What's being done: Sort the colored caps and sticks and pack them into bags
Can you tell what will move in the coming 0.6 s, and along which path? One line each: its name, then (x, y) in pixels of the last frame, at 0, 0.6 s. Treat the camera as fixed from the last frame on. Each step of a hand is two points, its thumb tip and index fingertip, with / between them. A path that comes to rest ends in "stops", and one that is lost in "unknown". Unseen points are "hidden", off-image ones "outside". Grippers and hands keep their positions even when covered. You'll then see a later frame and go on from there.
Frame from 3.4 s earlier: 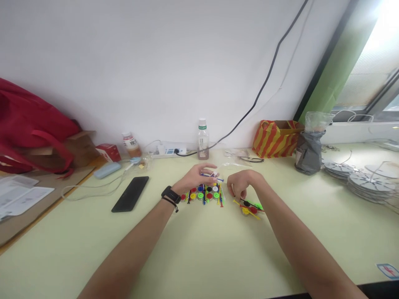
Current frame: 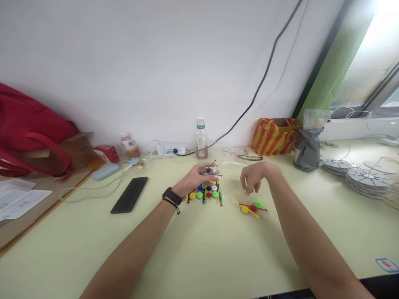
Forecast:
green cap and stick: (258, 204) (238, 158)
right hand: (250, 199)/(248, 191) (240, 150)/(241, 148)

